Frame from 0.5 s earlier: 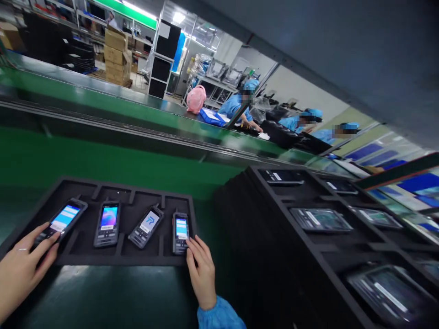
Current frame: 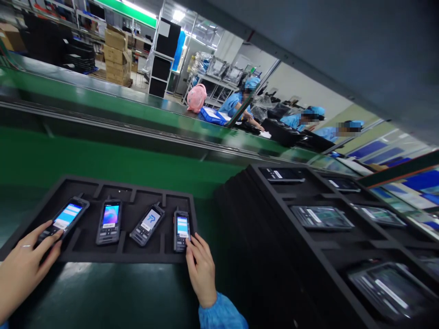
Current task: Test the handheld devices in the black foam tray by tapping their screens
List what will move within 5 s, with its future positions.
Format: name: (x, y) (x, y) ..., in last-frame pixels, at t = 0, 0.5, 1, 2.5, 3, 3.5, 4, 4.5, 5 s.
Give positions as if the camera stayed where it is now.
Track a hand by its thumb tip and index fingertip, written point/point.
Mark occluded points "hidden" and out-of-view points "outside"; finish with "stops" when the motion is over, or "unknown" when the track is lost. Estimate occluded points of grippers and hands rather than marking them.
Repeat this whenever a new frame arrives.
right hand: (190, 247)/(182, 238) (190, 247)/(182, 238) (187, 231)/(186, 217) (188, 230)/(191, 216) (189, 230)/(191, 218) (190, 237)/(184, 229) (190, 235)/(185, 227) (196, 234)/(193, 223) (193, 234)/(192, 224)

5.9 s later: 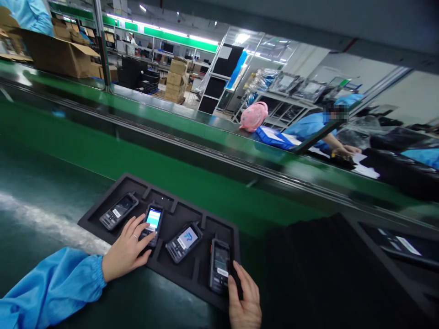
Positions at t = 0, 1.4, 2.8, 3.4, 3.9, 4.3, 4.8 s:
left hand: (146, 244)/(155, 235) (151, 229)/(153, 220) (147, 239)/(154, 224) (150, 239)/(153, 218) (149, 238)/(151, 218) (149, 238)/(151, 213) (145, 237)/(151, 212)

